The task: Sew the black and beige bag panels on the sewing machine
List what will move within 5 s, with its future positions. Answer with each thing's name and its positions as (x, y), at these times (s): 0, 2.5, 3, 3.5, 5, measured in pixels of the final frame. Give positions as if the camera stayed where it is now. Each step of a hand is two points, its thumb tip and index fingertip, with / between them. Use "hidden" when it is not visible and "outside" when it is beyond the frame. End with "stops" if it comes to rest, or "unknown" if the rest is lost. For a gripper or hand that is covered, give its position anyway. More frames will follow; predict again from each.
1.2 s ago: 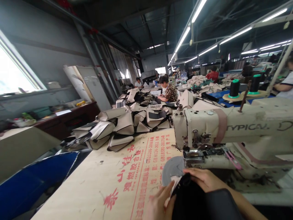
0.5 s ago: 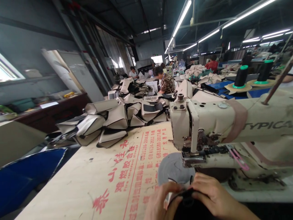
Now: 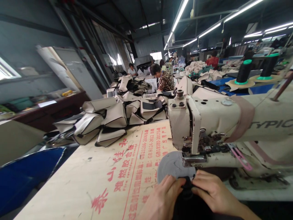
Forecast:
black and beige bag: (188, 202) (175, 184) (157, 197) (159, 189) (158, 183)
left hand: (178, 192)/(188, 184) (176, 171)/(178, 170) (189, 163)/(177, 164) (180, 158)/(178, 166) (179, 156)/(177, 167)

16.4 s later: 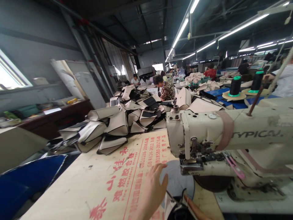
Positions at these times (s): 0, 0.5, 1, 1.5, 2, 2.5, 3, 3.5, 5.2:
black and beige bag: hidden hidden (177, 219) (179, 207) (178, 204) (185, 204) (183, 201) (184, 202) (157, 191)
left hand: (166, 173)/(167, 165) (165, 164)/(164, 155) unknown

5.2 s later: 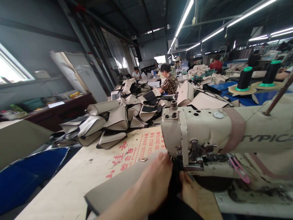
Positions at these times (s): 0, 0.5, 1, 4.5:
black and beige bag: (153, 193) (146, 201) (148, 195) (152, 190)

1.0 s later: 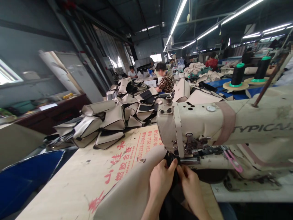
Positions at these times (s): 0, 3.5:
black and beige bag: (146, 191) (151, 185)

